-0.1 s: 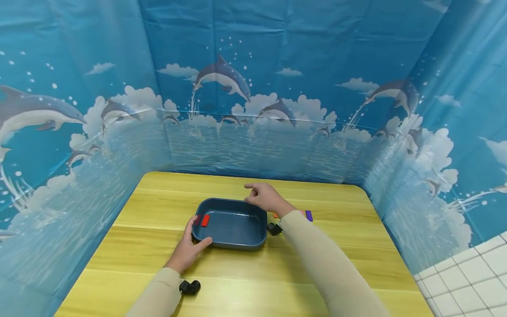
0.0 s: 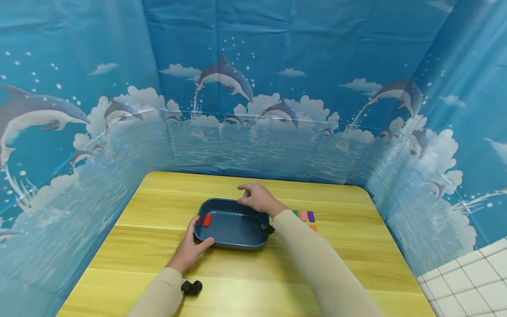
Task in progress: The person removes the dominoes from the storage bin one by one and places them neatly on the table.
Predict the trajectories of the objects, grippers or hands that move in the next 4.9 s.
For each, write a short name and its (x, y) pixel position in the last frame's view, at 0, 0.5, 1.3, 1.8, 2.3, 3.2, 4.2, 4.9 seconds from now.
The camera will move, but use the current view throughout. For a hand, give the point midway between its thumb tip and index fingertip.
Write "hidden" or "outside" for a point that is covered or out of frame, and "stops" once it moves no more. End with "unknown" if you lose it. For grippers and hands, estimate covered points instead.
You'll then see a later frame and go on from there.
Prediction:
red domino: (208, 220) (208, 220) (207, 220) (207, 222) (208, 222) (249, 197) (323, 217) (319, 216)
right hand: (245, 194) (226, 204) (217, 220) (215, 223) (216, 224) (258, 199) (332, 217) (327, 216)

